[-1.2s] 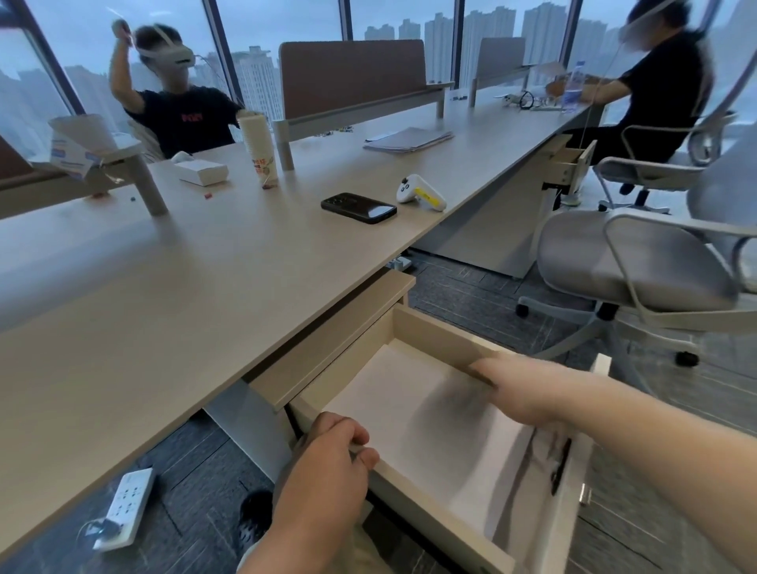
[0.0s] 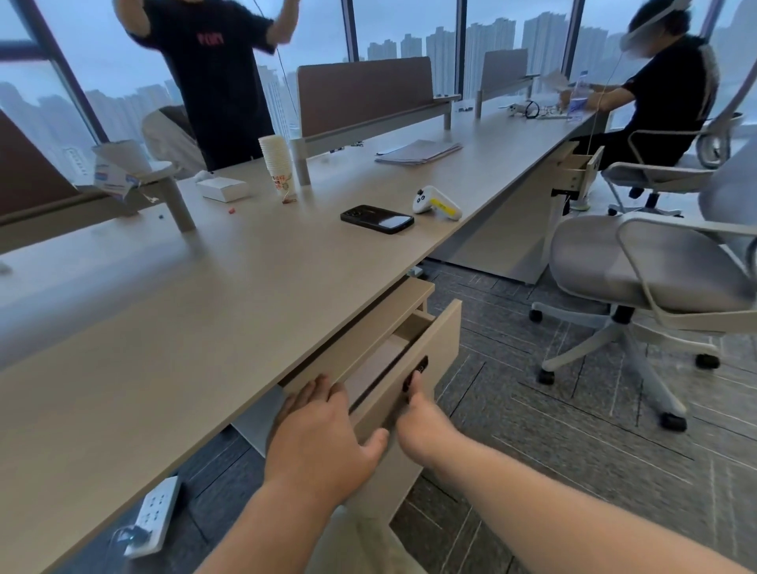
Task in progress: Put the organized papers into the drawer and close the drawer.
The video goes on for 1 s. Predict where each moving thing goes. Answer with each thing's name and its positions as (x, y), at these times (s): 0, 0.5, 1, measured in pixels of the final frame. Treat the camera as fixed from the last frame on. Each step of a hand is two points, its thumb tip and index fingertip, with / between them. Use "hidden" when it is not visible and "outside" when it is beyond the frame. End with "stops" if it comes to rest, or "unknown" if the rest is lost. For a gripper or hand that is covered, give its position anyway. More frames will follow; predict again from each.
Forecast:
light wooden drawer: (405, 367) (383, 356) (382, 355)
left hand: (387, 425)/(341, 376) (351, 430)/(346, 380) (358, 438)/(349, 399)
right hand: (403, 414)/(420, 371) (371, 372)/(370, 381) (387, 388)/(384, 362)

